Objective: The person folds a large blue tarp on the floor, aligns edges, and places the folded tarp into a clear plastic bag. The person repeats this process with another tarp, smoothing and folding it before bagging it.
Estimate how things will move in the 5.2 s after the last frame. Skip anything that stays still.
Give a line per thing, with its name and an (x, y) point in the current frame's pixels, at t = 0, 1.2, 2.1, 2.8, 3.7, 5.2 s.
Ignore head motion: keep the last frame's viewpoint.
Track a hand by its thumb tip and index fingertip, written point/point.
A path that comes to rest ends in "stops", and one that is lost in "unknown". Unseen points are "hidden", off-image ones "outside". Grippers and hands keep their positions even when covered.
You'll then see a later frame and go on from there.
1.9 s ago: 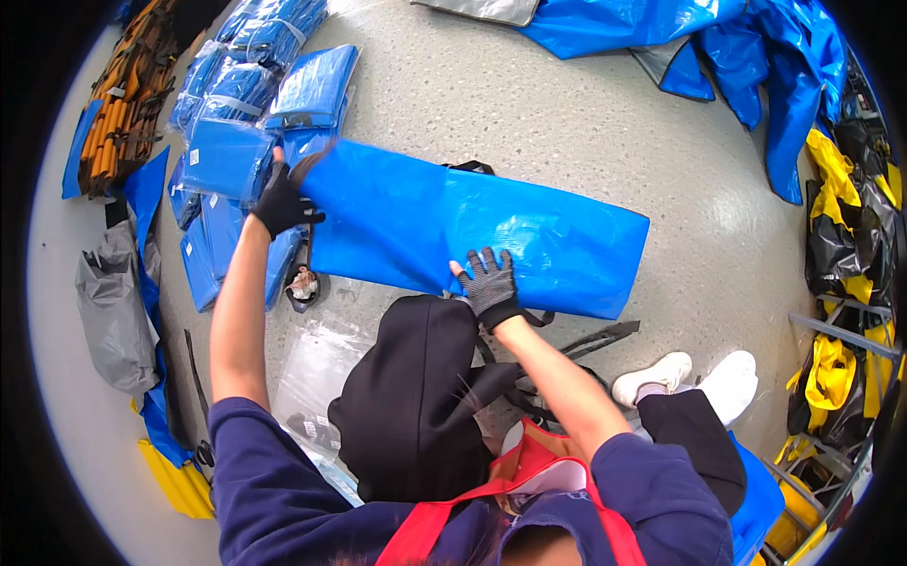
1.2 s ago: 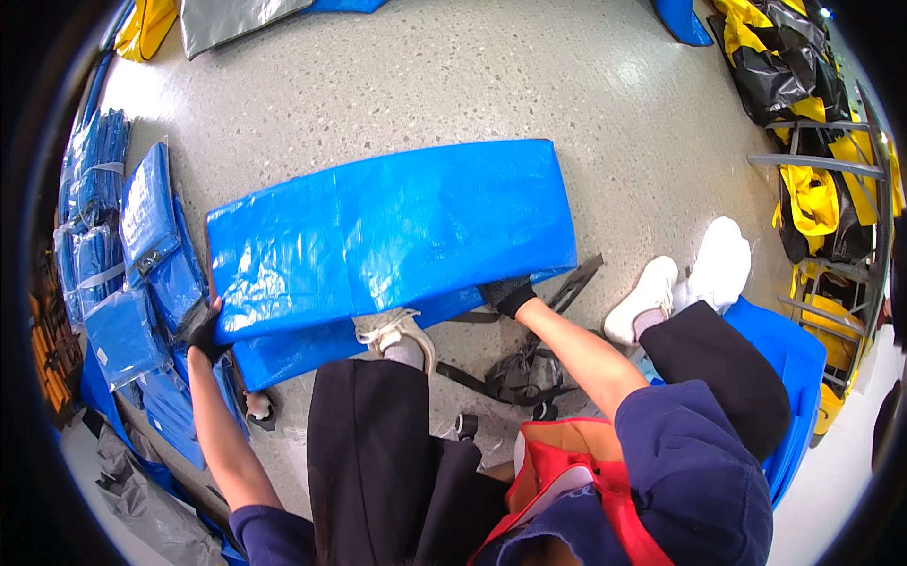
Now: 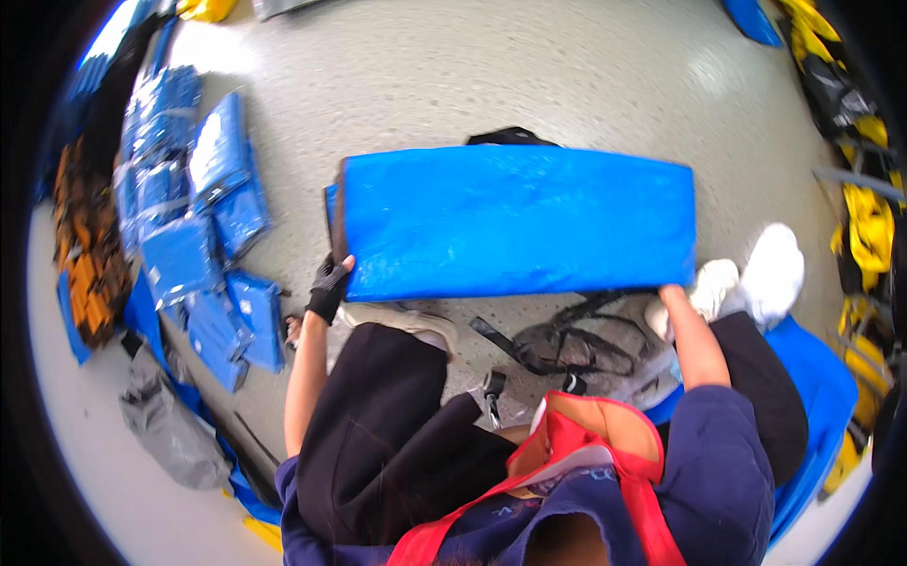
folded blue tarp: (513, 224) (470, 229) (475, 242) (541, 219) (572, 205) (531, 210)
left hand: (350, 257)/(348, 248) (382, 252)/(347, 246) (474, 240)/(456, 210) (498, 250)/(487, 236) (546, 249)/(532, 216) (509, 227)/(520, 183)
right hand: (641, 250)/(645, 238) (379, 198)/(394, 168) (365, 244)/(367, 237) (509, 185)/(487, 195) (563, 204)/(566, 171) (541, 255)/(551, 223)

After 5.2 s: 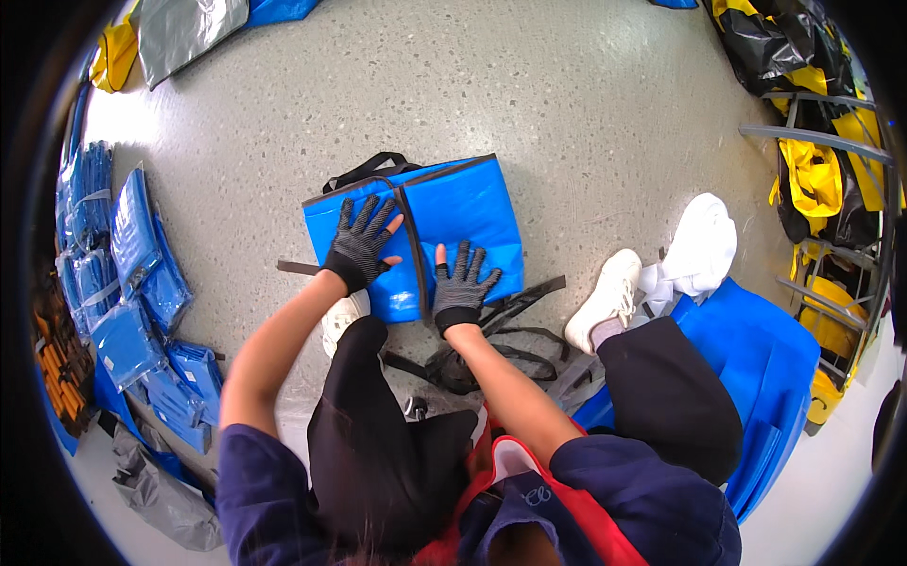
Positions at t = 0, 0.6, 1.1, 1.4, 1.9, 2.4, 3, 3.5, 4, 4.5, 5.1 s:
folded blue tarp: (418, 238) (417, 239) (425, 240) (379, 241) (370, 265) (422, 259) (566, 541) (515, 489) (533, 506) (516, 522) (532, 545)
left hand: (397, 261)/(400, 215) (440, 246)/(437, 203) (452, 282)/(437, 230) (430, 273)/(424, 243) (334, 261)/(323, 243) (375, 209)/(377, 204) (473, 557)/(480, 508) (411, 500)/(416, 449) (401, 511)/(406, 495) (433, 529)/(437, 506) (432, 547)/(428, 532)
right hand: (438, 279)/(443, 246) (442, 240)/(452, 197) (500, 264)/(535, 239) (415, 320)/(412, 264) (334, 316)/(340, 306) (387, 294)/(385, 242) (599, 555)/(619, 510) (562, 500)/(553, 452) (491, 543)/(524, 492) (527, 550)/(558, 486) outside/(511, 557)

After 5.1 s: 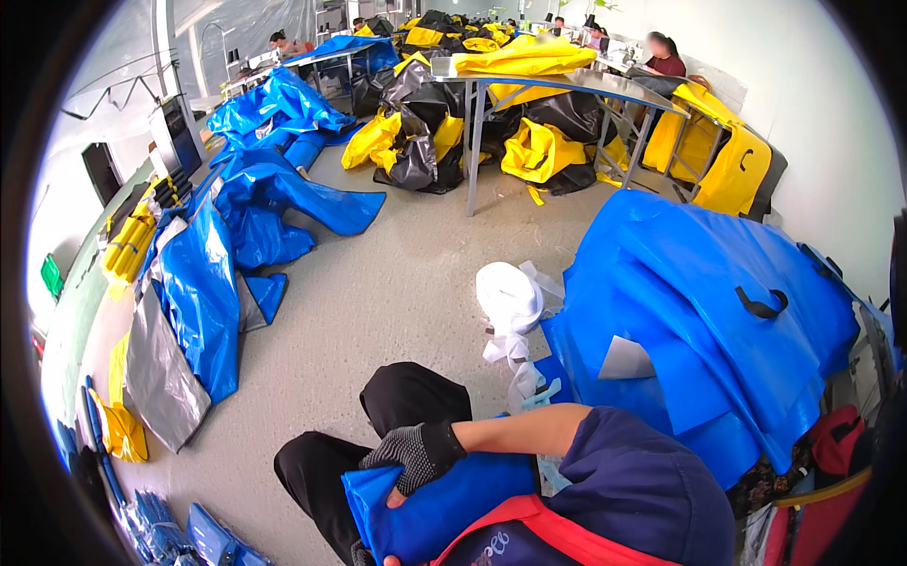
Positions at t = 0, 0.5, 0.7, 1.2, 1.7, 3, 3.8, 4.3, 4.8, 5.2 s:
folded blue tarp: (439, 502) (454, 497) (481, 503) (415, 520) outside (446, 541) (444, 490) (435, 498) (426, 474) (414, 490)
left hand: (394, 545)/(367, 522) (399, 546)/(366, 522) (409, 550)/(373, 527) outside/(353, 541) outside (429, 559)/(397, 533) (415, 513)/(395, 503) outside outside outside
right hand: (396, 507)/(363, 479) (412, 530)/(387, 497) (407, 551)/(381, 511) (419, 503)/(386, 452) (473, 558)/(430, 556) outside/(387, 565) (450, 491)/(431, 472) (425, 472)/(421, 461) (413, 466)/(412, 444) (395, 485)/(394, 463)

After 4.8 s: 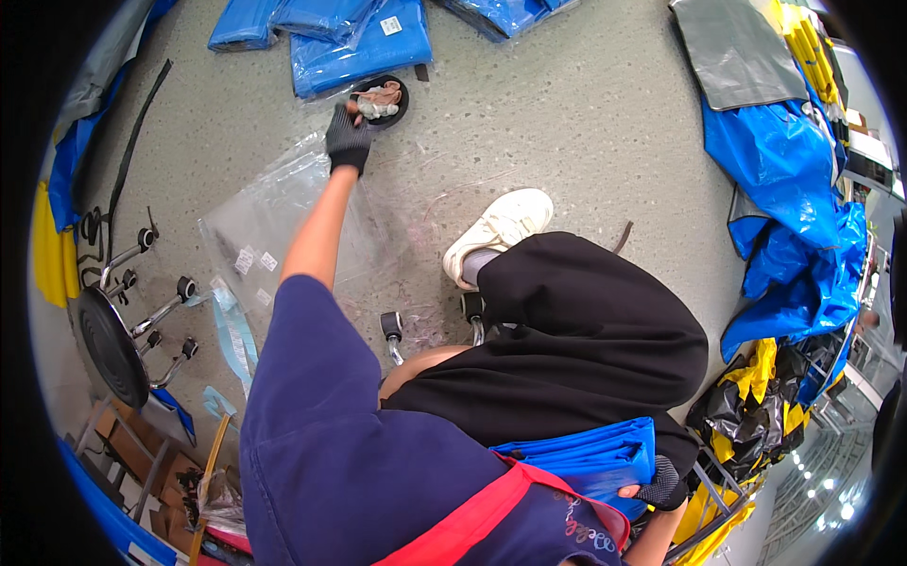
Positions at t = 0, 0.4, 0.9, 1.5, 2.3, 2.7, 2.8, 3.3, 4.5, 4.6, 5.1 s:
folded blue tarp: (588, 460) (589, 461) (688, 455) (589, 484) (590, 488) (596, 460) (603, 474) (613, 469) (605, 443) (599, 448) (675, 431)
clear plastic bag: (291, 233) (281, 246) (713, 416) (662, 432) (666, 459) (709, 464) (717, 466) (752, 441) (684, 408) (667, 428) (697, 448)
left hand: (360, 114)/(357, 114) (338, 236)/(325, 215) (633, 428)/(653, 371) (610, 437)/(649, 429) (642, 440)/(664, 428) (674, 435)/(696, 420) (665, 442)/(693, 430) (643, 444)/(681, 437) (598, 472)/(608, 389) (609, 446)/(603, 380) (577, 458)/(575, 406)
right hand: (618, 496)/(621, 468) (621, 491)/(625, 464) (692, 495)/(697, 476) (610, 515)/(616, 491) (613, 513)/(622, 487) (597, 481)/(615, 429) (659, 448)/(660, 422) (693, 443)/(683, 425) (569, 494)/(591, 453) (592, 488)/(608, 454) (652, 532)/(674, 467)

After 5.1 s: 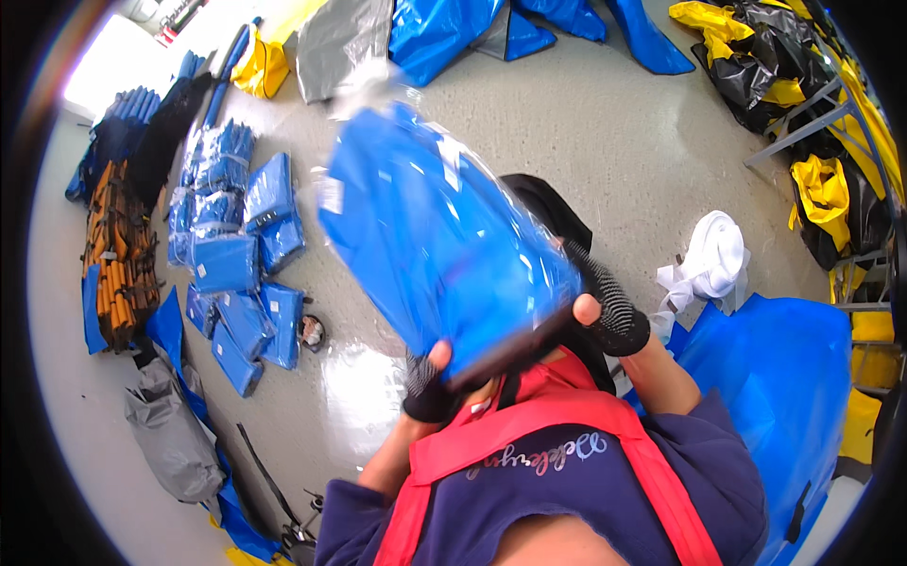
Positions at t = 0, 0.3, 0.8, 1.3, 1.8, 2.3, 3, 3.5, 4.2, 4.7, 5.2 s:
folded blue tarp: (446, 248) (482, 223) (450, 206) (426, 246) (493, 302) (501, 300) (505, 297) (504, 295) (505, 296) (497, 306) (479, 314)
clear plastic bag: (439, 233) (482, 223) (450, 214) (425, 242) (491, 294) (498, 290) (499, 286) (499, 284) (500, 285) (490, 298) (477, 307)
left hand: (444, 347)/(457, 318) (512, 371)/(483, 285) (313, 269)/(310, 185) (196, 304)/(235, 244) (279, 242)/(330, 233) (344, 200)/(378, 204) (334, 210)/(352, 208) (329, 204)/(351, 199) (335, 208)/(352, 203) (313, 226)/(333, 221) (297, 228)/(324, 215)
right hand: (560, 312)/(531, 240) (552, 208)/(533, 134) (582, 89)/(551, 83) (577, 129)/(543, 136) (601, 124)/(591, 136) (411, 268)/(446, 237) (339, 206)/(340, 190) (335, 199)/(341, 186) (344, 204)/(346, 189) outside (499, 120)/(481, 141)

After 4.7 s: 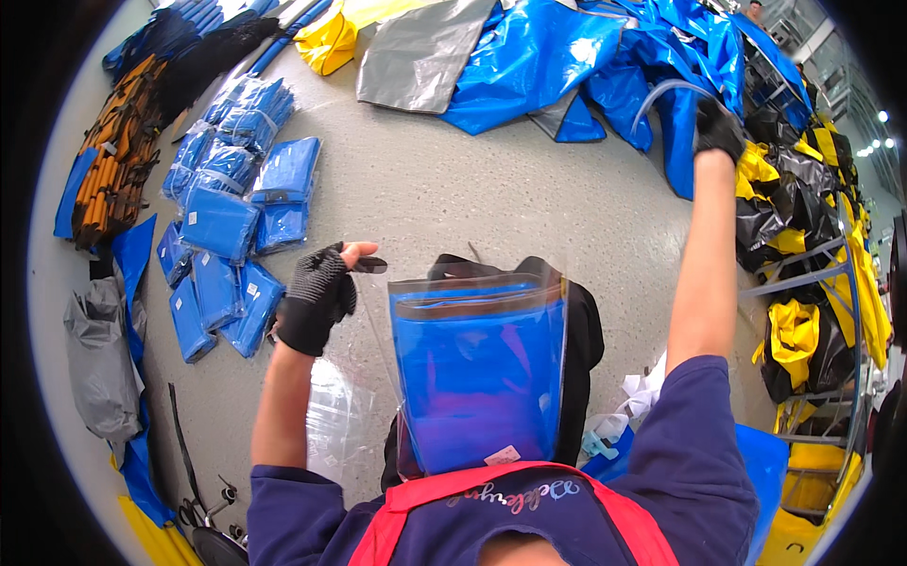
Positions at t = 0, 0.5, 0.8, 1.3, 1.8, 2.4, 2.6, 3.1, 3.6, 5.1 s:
folded blue tarp: (479, 375) (464, 379) (465, 379) (474, 382) (475, 387) (146, 195) (198, 224) (198, 224) (198, 224) hidden
clear plastic bag: (475, 365) (464, 372) (465, 376) (469, 377) (473, 380) (146, 195) (198, 224) (198, 224) (198, 224) hidden
large blue and gray tarp: (489, 59) (489, 59) (489, 59) (489, 59) (489, 59) (489, 59) (489, 59) (498, 50) (509, 61) (487, 80)
left hand: (355, 251)/(372, 252) (343, 250)/(371, 245) (329, 279)/(353, 281) (344, 334)/(371, 325) (478, 316)/(467, 281) (134, 279)/(155, 279) (268, 237)/(278, 252) (451, 127)/(449, 137) (484, 229)/(491, 223) (284, 87)/(279, 82)
right hand: (693, 87)/(687, 89) (569, 225)/(540, 233) (593, 256)/(561, 266) (573, 339)/(564, 316) (480, 306)/(504, 283) (638, 224)/(630, 224) (591, 224)/(587, 231) (579, 217)/(572, 226) (533, 138)/(548, 147) (566, 74)/(566, 72)

